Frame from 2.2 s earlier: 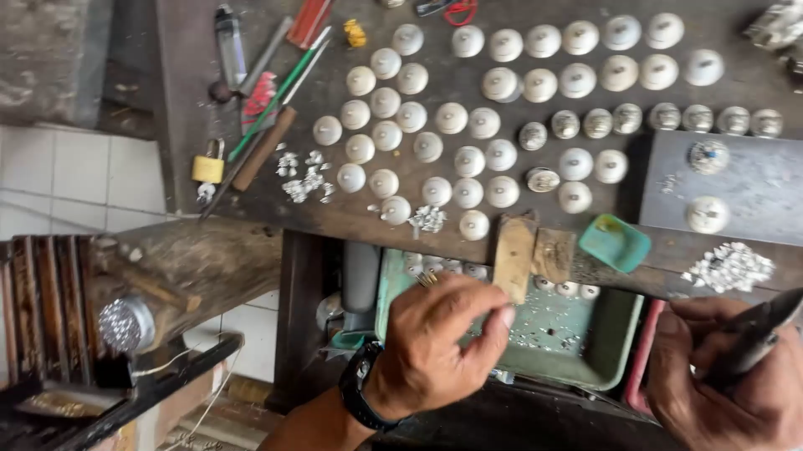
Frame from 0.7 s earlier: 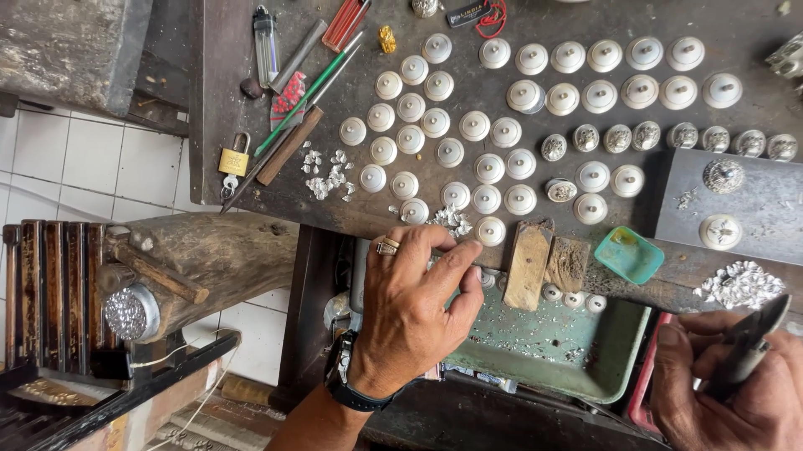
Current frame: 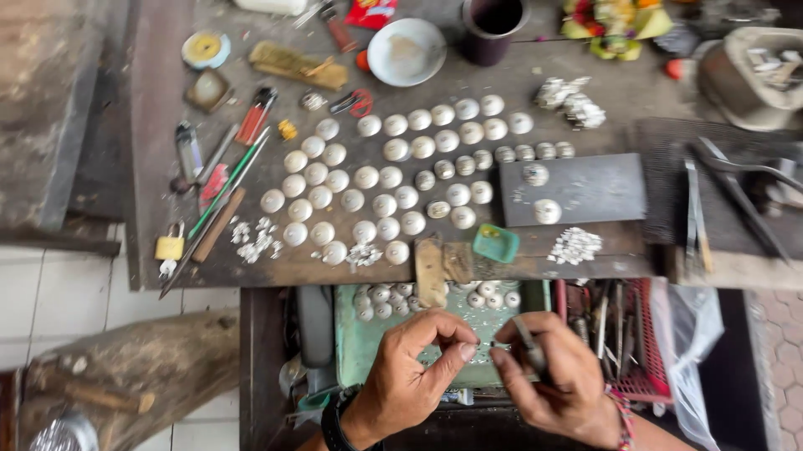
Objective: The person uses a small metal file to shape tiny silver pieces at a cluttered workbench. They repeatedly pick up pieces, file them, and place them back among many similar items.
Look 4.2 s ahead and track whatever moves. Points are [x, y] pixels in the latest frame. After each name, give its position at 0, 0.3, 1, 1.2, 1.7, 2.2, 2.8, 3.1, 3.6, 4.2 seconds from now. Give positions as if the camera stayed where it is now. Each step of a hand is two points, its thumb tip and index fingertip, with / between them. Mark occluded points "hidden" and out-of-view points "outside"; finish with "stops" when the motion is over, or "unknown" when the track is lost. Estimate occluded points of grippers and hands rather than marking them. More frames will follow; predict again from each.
small grey-handled metal snips: [531, 348] [530, 364] [509, 372] [521, 362] [519, 360] [460, 377] [460, 374] [459, 376] [463, 374] [520, 373]
tiny silver piece: [482, 347] [498, 359] [491, 370] [491, 373] [468, 361] [416, 353] [416, 352] [415, 352] [418, 347] [469, 370]
left hand: [471, 344]/[471, 345] [490, 360]/[489, 357] [486, 370]/[485, 360] [487, 375]/[485, 372] [463, 360]/[465, 364] [414, 355]/[409, 363] [415, 356]/[405, 363] [415, 356]/[404, 365] [417, 348]/[409, 358] [458, 377]/[456, 381]
right hand: [498, 355]/[530, 364] [506, 371]/[532, 374] [501, 375]/[524, 404] [498, 375]/[522, 402] [484, 377]/[520, 404] [462, 407]/[453, 405] [462, 404]/[455, 404] [460, 404]/[452, 400] [463, 401]/[463, 403] [480, 369]/[521, 405]

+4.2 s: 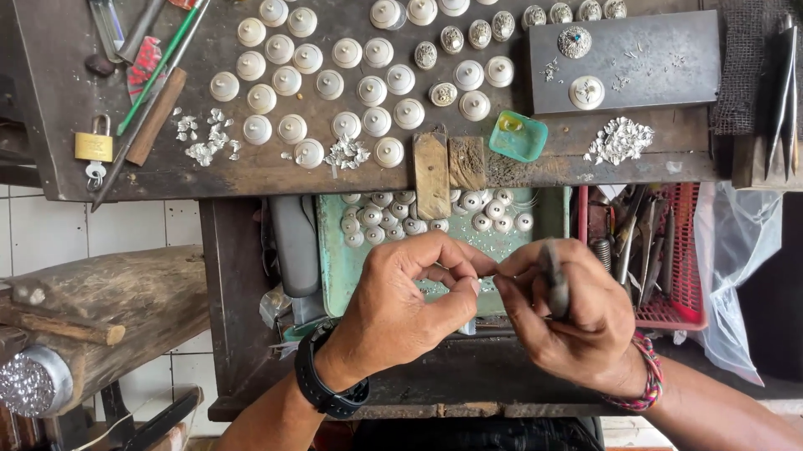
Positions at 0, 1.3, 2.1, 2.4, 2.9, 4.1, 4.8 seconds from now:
small grey-handled metal snips: [555, 281] [551, 290] [477, 286] [477, 286] [488, 282] [543, 277] [476, 292]
tiny silver piece: [487, 279] [487, 286] [416, 254] [419, 253] [424, 251] [478, 278] [427, 253]
left hand: [473, 287]/[471, 291] [476, 277]/[483, 285] [410, 252]/[407, 263] [414, 254]/[408, 260] [416, 252]/[414, 258] [471, 282]/[467, 289] [424, 258]/[418, 268]
right hand: [500, 279]/[555, 320] [496, 296]/[542, 318] [478, 316]/[461, 314] [479, 317]/[469, 317] [490, 310]/[500, 318] [507, 306]/[533, 327] [478, 323]/[461, 320]

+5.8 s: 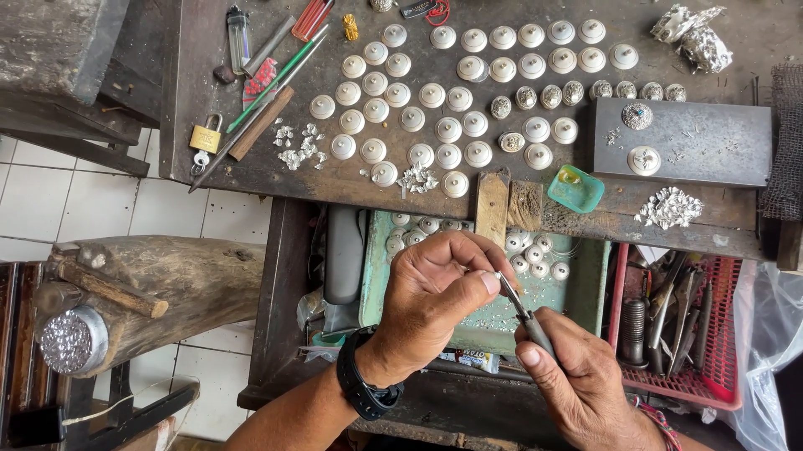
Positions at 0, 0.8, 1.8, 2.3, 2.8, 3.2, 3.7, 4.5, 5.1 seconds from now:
small grey-handled metal snips: [528, 321] [614, 329] [534, 320] [530, 321] [530, 321] [628, 348] [632, 324] [786, 217] [701, 245]
tiny silver piece: [498, 276] [555, 324] [505, 278] [500, 276] [500, 277] [553, 329] [580, 320] hidden hidden
left hand: [496, 278]/[487, 284] [547, 323]/[547, 327] [501, 278]/[496, 283] [495, 277]/[492, 283] [496, 276]/[492, 285] [540, 319]/[544, 327] [559, 319]/[560, 313] [555, 294]/[556, 294] [378, 181]/[388, 166]
right hand: [527, 348]/[520, 353] [564, 333]/[607, 352] [534, 349]/[510, 349] [530, 349]/[511, 348] [532, 348]/[525, 359] [565, 343]/[607, 366] [611, 318]/[631, 324] [735, 220]/[749, 266] [645, 245]/[661, 234]

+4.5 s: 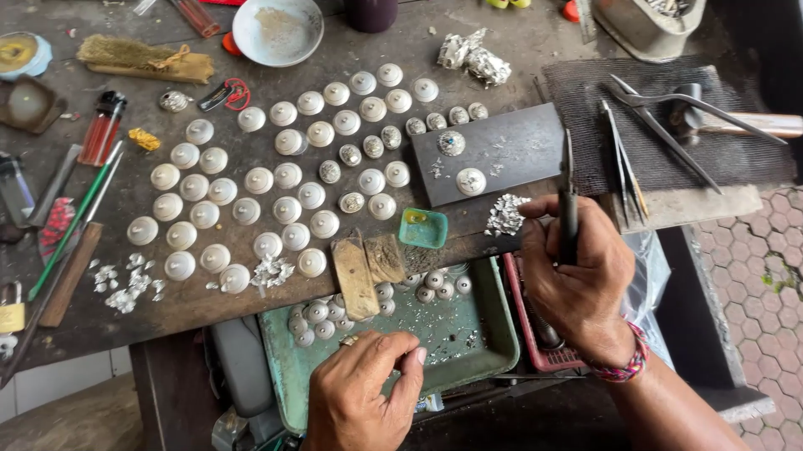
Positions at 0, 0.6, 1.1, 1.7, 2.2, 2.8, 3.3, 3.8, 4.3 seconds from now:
small grey-handled metal snips: [568, 207] [522, 248] [522, 255] [517, 253] [502, 263] [465, 351] [448, 364] [457, 347] [394, 383]
tiny silver piece: hidden hidden hidden hidden hidden hidden [408, 383] [405, 377] [324, 380]
left hand: [414, 346]/[415, 346] [168, 320]/[168, 304] [232, 312]/[242, 284] [236, 321]/[246, 302] [255, 323]/[258, 322] [379, 385]/[390, 378] [402, 387]/[393, 379] [396, 382]/[399, 384] [321, 384]/[315, 395]
right hand: [537, 218]/[557, 259] [482, 261]/[491, 246] [483, 256]/[492, 254] [479, 264]/[496, 276] [472, 257]/[501, 302] [424, 371]/[466, 391] [420, 378]/[445, 387] [414, 376]/[460, 404] [398, 418]/[391, 411]

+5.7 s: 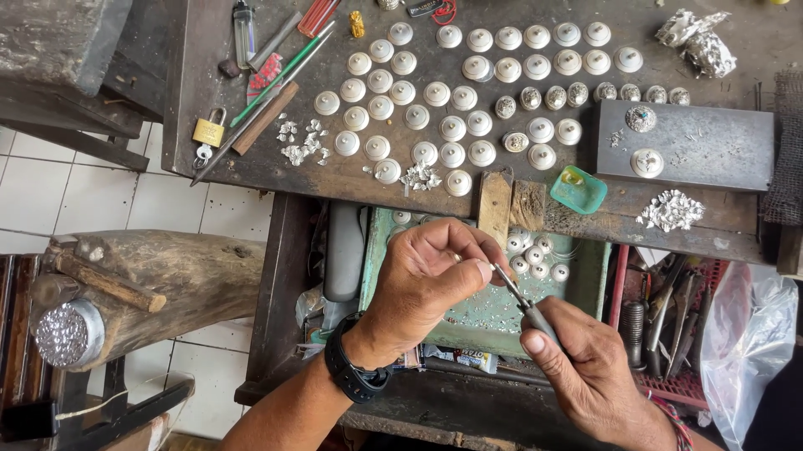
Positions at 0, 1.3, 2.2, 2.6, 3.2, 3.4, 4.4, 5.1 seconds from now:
small grey-handled metal snips: [529, 312] [591, 321] [532, 317] [532, 317] [612, 336] [611, 338] [554, 319] [531, 320]
tiny silver piece: [492, 266] [540, 305] [501, 273] [500, 272] [545, 313] [556, 324] [517, 294] [495, 280]
left hand: [488, 268]/[478, 276] [534, 302]/[532, 308] [496, 272]/[490, 276] [495, 270]/[487, 277] [539, 309]/[535, 313] [552, 320]/[546, 324] [512, 299]/[505, 303] [492, 286]/[485, 290]
right hand: [531, 335]/[541, 353] [543, 327]/[581, 322] [530, 341]/[514, 342] [531, 339]/[533, 352] [555, 333]/[599, 364] [558, 333]/[603, 349] [548, 345]/[541, 356] [538, 348]/[510, 349]

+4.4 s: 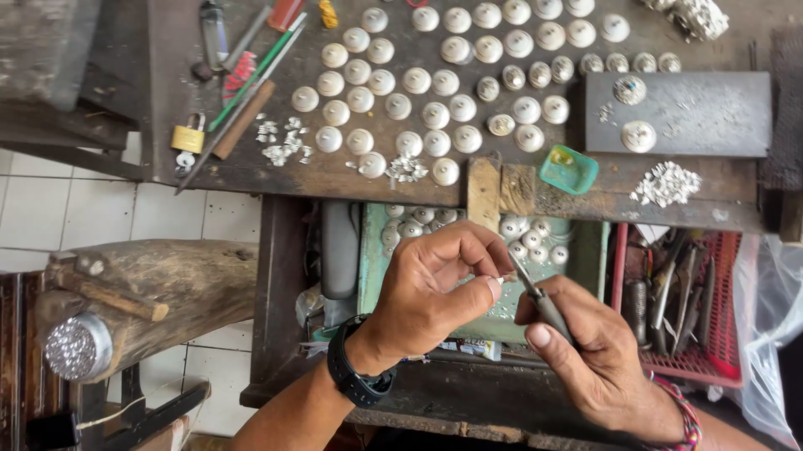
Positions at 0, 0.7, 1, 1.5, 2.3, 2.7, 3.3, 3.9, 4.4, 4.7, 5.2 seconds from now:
small grey-handled metal snips: [542, 302] [519, 305] [520, 304] [523, 305] [603, 314] [605, 306] [523, 303] [521, 304] [521, 309] [570, 310] [583, 310]
tiny silver piece: [501, 279] [476, 266] [477, 267] [476, 266] [543, 307] [542, 305] [485, 262] [483, 262] [482, 265] [501, 281] hidden
left hand: [496, 285]/[489, 289] [474, 273]/[467, 277] [476, 275]/[465, 278] [475, 273]/[466, 277] [536, 306]/[533, 309] [535, 306]/[533, 308] [478, 262]/[476, 268] [476, 263]/[469, 271] [477, 265]/[471, 273] [497, 280]/[495, 286] [542, 286]/[542, 295]
right hand: [536, 329]/[532, 340] [526, 332]/[501, 334] [524, 332]/[505, 340] [525, 329]/[532, 346] [554, 314]/[598, 338] [554, 312]/[586, 332] [525, 332]/[504, 331] [518, 330]/[511, 338] [520, 333]/[521, 344] [538, 327]/[555, 330] [600, 319]/[608, 323]

